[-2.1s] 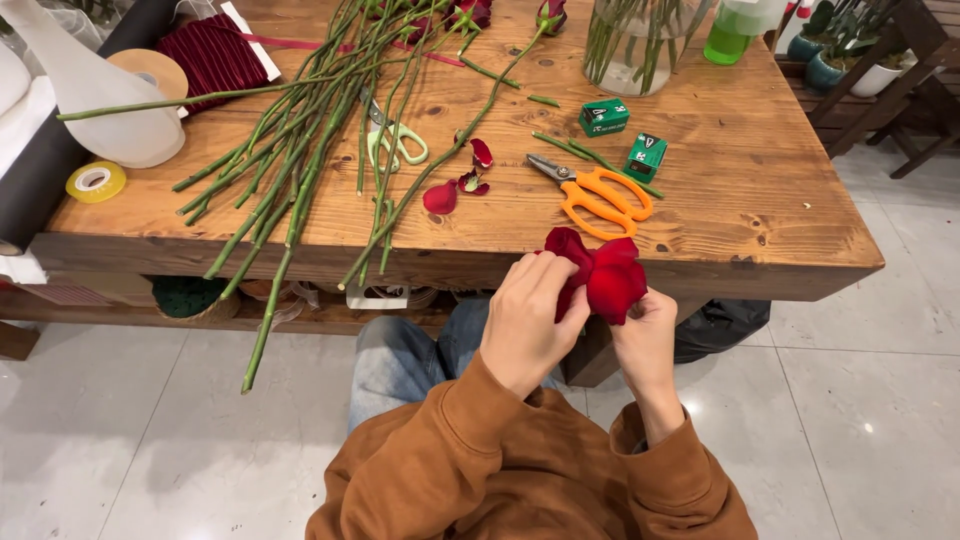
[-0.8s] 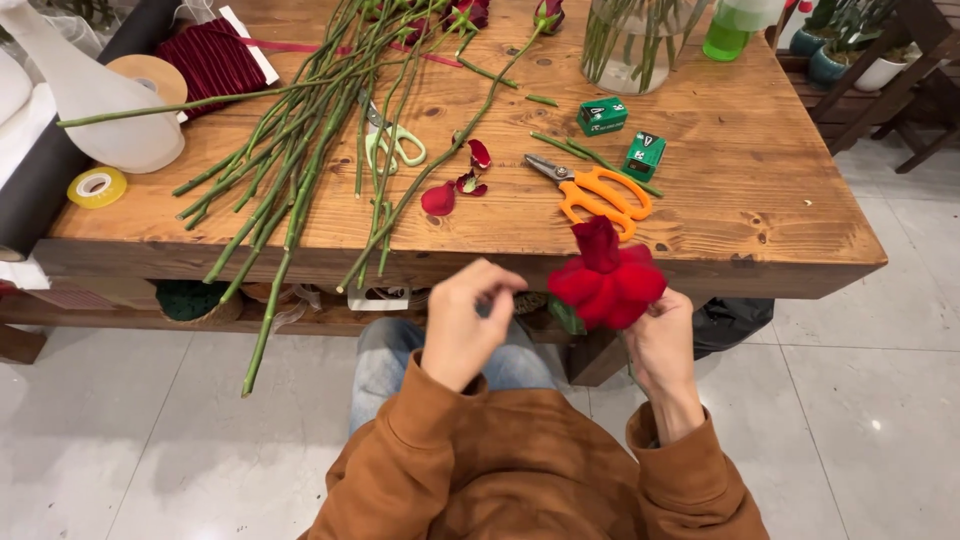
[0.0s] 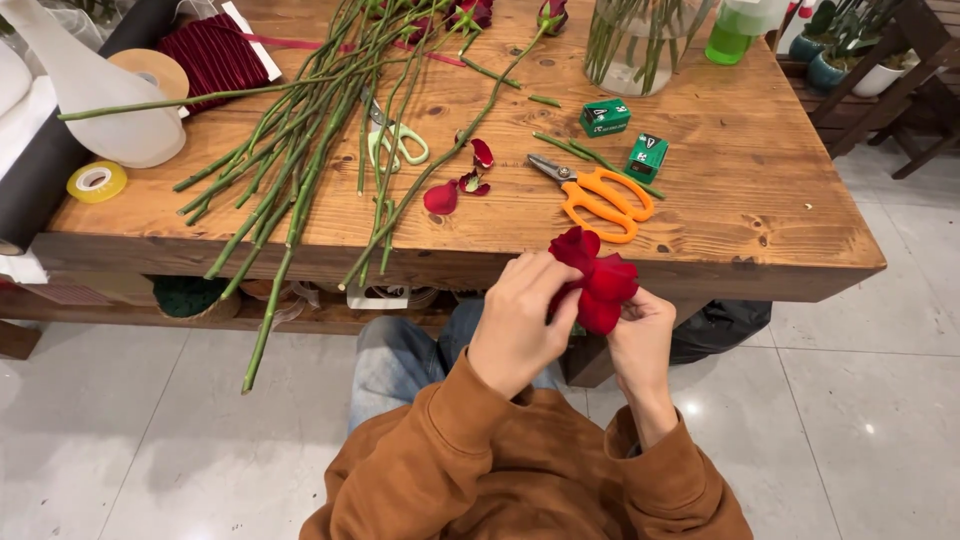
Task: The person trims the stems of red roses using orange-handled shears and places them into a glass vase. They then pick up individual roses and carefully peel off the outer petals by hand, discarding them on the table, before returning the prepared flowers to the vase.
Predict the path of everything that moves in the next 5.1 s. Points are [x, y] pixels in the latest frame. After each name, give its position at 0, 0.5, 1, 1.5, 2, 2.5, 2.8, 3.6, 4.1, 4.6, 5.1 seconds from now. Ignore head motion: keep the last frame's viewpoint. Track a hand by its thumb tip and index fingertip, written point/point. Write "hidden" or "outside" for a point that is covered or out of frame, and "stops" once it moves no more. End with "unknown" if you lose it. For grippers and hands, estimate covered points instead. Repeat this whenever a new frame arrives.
red rose with long stem: [595, 280] [593, 278] [608, 291] [609, 287] [606, 285] [600, 280] [599, 278] [594, 277] [614, 289] stops
left hand: [576, 286]/[580, 279] [583, 305]/[594, 298] [577, 269]/[598, 256] [582, 275]/[608, 269] [590, 289]/[602, 272] [576, 284]/[569, 263] [580, 286]/[582, 280] [589, 299]/[605, 300] [579, 270]/[596, 253] [587, 286]/[602, 277] [595, 289]/[591, 293]
right hand: [576, 296]/[590, 276] [577, 297]/[591, 278] [589, 306]/[606, 295] [587, 305]/[600, 293] [586, 299]/[595, 288] [588, 295]/[596, 283] [593, 301]/[600, 288] [591, 304]/[595, 291] [609, 292]/[608, 272] [613, 294]/[610, 273] [607, 300]/[607, 281]

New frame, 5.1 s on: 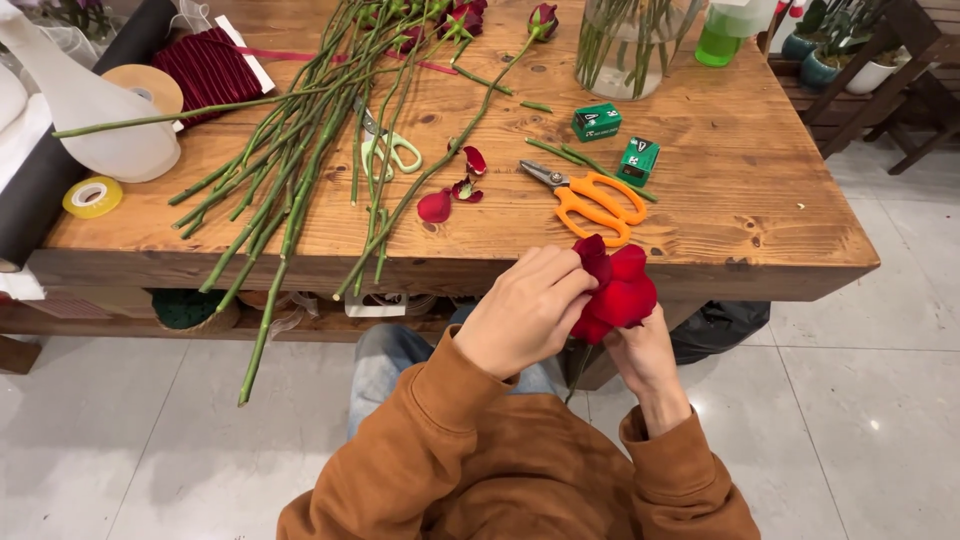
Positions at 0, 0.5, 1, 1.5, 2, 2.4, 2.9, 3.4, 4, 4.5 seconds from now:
red rose with long stem: [612, 288] [608, 286] [608, 292] [611, 297] [606, 303] [602, 295] [603, 298] [620, 288] [622, 295] [413, 201]
red rose petal: hidden hidden hidden hidden hidden hidden hidden [472, 164] [446, 178] [446, 178]
left hand: [587, 289]/[583, 293] [582, 283]/[580, 298] [588, 316]/[590, 312] [563, 351]/[583, 359] [556, 316]/[571, 308] [576, 307]/[564, 313] [580, 301]/[566, 312] [468, 190]/[451, 128] [556, 329]/[560, 301] [512, 244]/[521, 255]
right hand: [601, 300]/[601, 281] [600, 305]/[601, 290] [599, 307]/[600, 295] [601, 308]/[604, 303] [597, 308]/[599, 309] [598, 320]/[604, 330] [603, 330]/[602, 333] [611, 308]/[611, 307] [624, 325]/[605, 297] [593, 217]/[595, 178]

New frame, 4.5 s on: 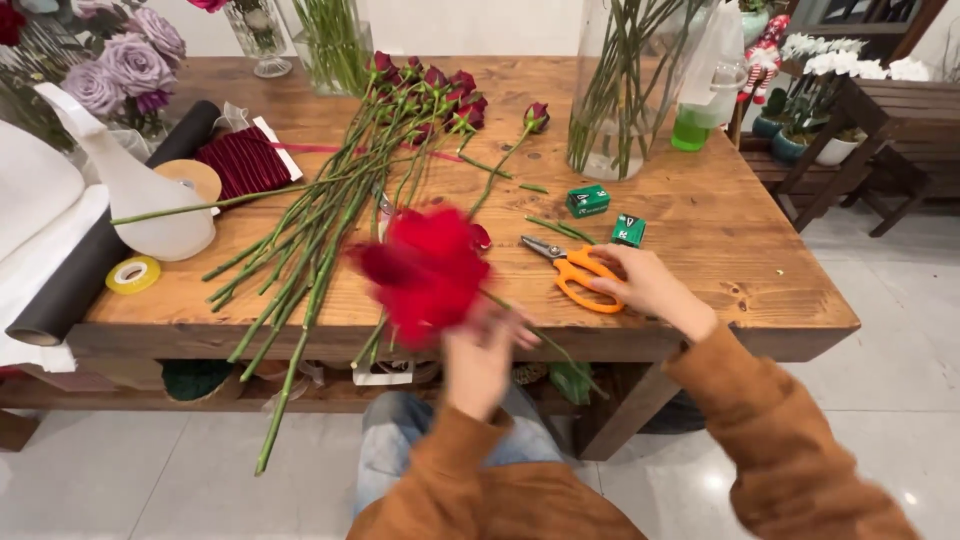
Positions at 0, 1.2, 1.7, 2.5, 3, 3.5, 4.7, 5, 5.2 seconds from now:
red rose with long stem: [426, 274] [181, 252] outside outside outside outside outside hidden hidden
red rose with long stem: hidden hidden hidden hidden hidden hidden [406, 58] outside outside
orange-handled shears: [578, 273] [600, 276] stops
left hand: [515, 312]/[523, 322] [289, 233]/[303, 240] outside outside outside outside [365, 130]/[363, 132] [344, 80]/[356, 84] [444, 141]/[455, 139]
right hand: [587, 286]/[587, 251] [565, 269]/[579, 291] [591, 178]/[584, 160] outside outside outside [603, 297]/[602, 260] [546, 206]/[546, 197] [469, 108]/[458, 93]

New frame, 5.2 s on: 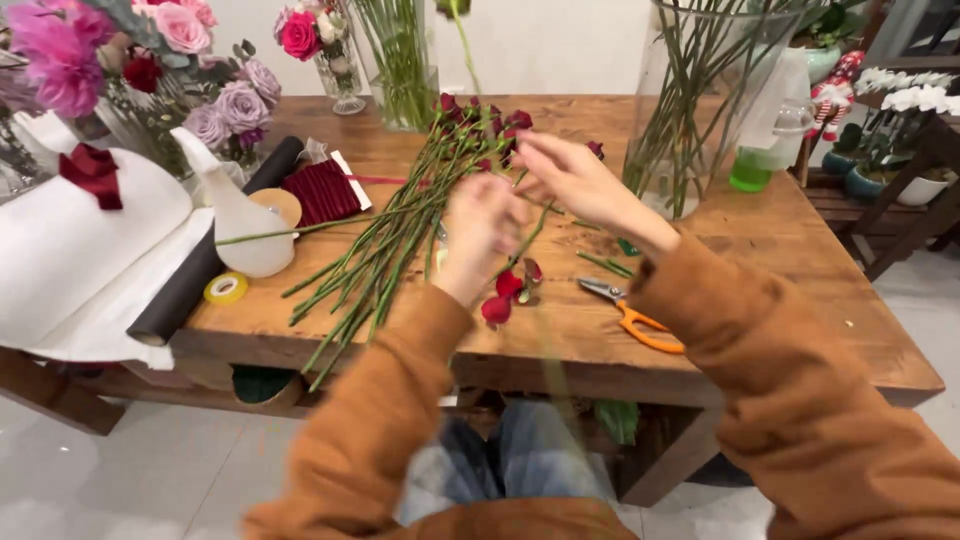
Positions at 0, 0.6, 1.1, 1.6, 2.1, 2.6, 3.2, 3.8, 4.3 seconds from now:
red rose with long stem: [453, 6] [520, 278] [650, 398] [628, 374] [631, 370] [675, 354] [650, 359] [628, 359] [612, 356]
dark red rose petal: hidden hidden hidden [621, 398] [630, 410] [575, 366] [503, 330] stops
left hand: [501, 182]/[510, 180] [546, 320]/[543, 285] [628, 418]/[626, 417] [623, 408]/[618, 385] [630, 414]/[628, 419] [585, 373]/[569, 372] [637, 391]/[636, 359] [630, 401]/[636, 398] [611, 401]/[632, 403]
right hand: [525, 155]/[516, 140] [592, 382]/[577, 365] [627, 432]/[621, 400] [631, 408]/[614, 399] [641, 406]/[627, 429] [674, 392]/[654, 403] [647, 397]/[640, 414] [635, 403]/[626, 410] [633, 396]/[621, 392]

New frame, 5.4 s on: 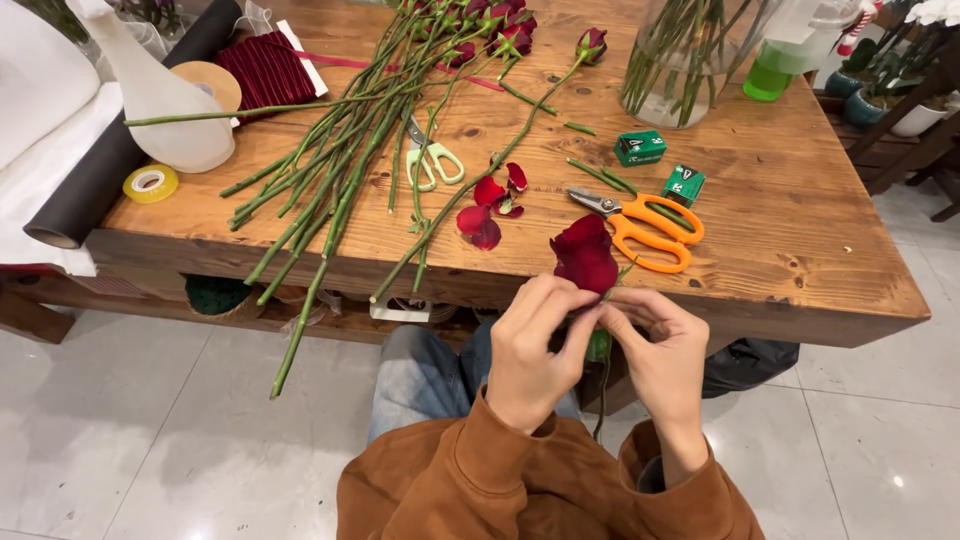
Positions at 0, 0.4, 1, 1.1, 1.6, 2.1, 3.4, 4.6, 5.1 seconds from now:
red rose with long stem: [585, 255] [585, 265] [606, 275] [610, 275] [626, 271] stops
left hand: [597, 301]/[598, 298] [599, 321]/[625, 327] [572, 296]/[593, 272] [582, 302]/[596, 283] [620, 308]/[625, 312] [627, 313]/[641, 301] [601, 314]/[627, 307] [594, 286]/[594, 253] [618, 310]/[622, 290]
right hand: [599, 305]/[603, 290] [608, 310]/[603, 296] [616, 313]/[606, 306] [618, 313]/[610, 303] [629, 305]/[621, 291] [623, 305]/[618, 289] [627, 308]/[628, 299] [622, 313]/[615, 304] [622, 308]/[615, 303]

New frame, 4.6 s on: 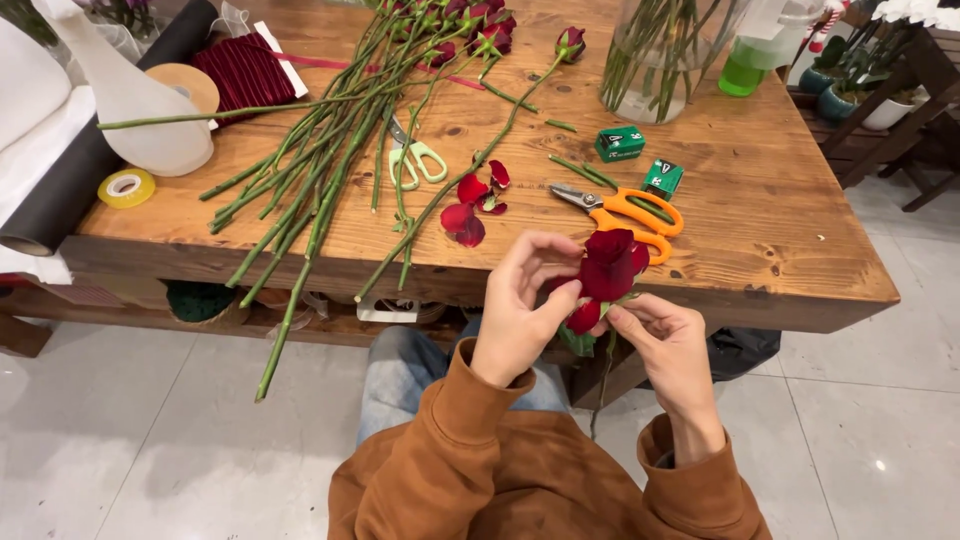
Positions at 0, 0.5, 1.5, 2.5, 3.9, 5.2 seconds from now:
red rose with long stem: [607, 272] [608, 265] [618, 271] [623, 276] [636, 297] [618, 282]
left hand: [579, 281]/[578, 248] [603, 304]/[606, 284] [561, 344]/[575, 352] [606, 300]/[609, 295] [546, 327]/[563, 326] [596, 297]/[602, 297]
right hand: [607, 308]/[600, 299] [607, 303]/[601, 298] [619, 302]/[618, 290] [611, 313]/[617, 320] [624, 311]/[629, 312] [609, 310]/[615, 300]

